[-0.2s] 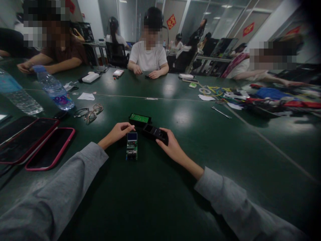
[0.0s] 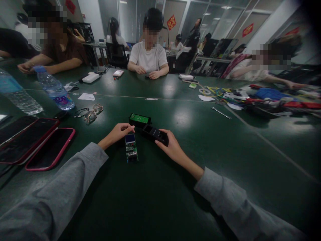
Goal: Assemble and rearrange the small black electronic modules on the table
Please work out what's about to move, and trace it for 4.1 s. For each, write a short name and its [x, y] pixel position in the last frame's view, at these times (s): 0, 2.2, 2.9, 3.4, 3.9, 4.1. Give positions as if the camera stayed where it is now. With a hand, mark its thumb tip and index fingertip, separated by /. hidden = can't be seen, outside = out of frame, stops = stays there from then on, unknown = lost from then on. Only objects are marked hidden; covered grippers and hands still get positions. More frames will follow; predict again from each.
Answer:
green circuit board with small display: [131, 148] [131, 148] [147, 144] [152, 138] stops
black plastic module case: [155, 135] [302, 174] stops

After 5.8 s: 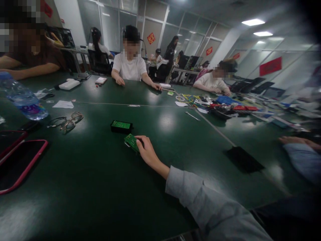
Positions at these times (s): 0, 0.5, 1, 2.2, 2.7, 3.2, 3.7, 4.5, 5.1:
green circuit board with small display: [132, 142] [132, 142] [133, 142] hidden hidden [219, 145] [145, 123] [143, 123] [138, 127]
black plastic module case: [245, 159] [245, 159] [245, 159] [245, 159] [232, 154] [220, 150] [143, 127] [140, 127] [137, 130]
right hand: [138, 140]/[135, 137] [137, 140]/[135, 137] [131, 147]/[132, 135] unknown

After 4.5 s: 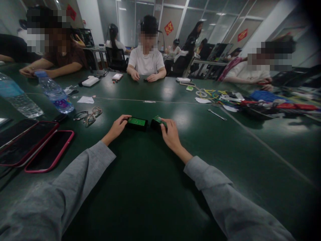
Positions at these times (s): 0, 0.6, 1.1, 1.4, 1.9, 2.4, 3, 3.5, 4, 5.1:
green circuit board with small display: [159, 120] [154, 124] [146, 130] [143, 132] [143, 131] [143, 131] [143, 131] [143, 131] [144, 128] [145, 127]
black plastic module case: [157, 125] [153, 127] [146, 132] [143, 134] [143, 134] [144, 134] [144, 134] [143, 134] [144, 131] [145, 129]
black module with green board inside: [137, 123] [135, 127] [134, 130] [133, 130] [133, 132] stops
left hand: [126, 121]/[131, 117] [127, 121]/[132, 118] [129, 120]/[133, 120] [129, 119]/[133, 120] [133, 124]/[135, 121] stops
right hand: [163, 125]/[160, 120] [158, 128]/[155, 124] [147, 142]/[146, 129] [144, 148]/[143, 131] [144, 148]/[144, 130] [144, 148]/[144, 129] [144, 148]/[144, 130] [143, 148]/[144, 130] [146, 142]/[146, 130] [147, 140]/[148, 128]

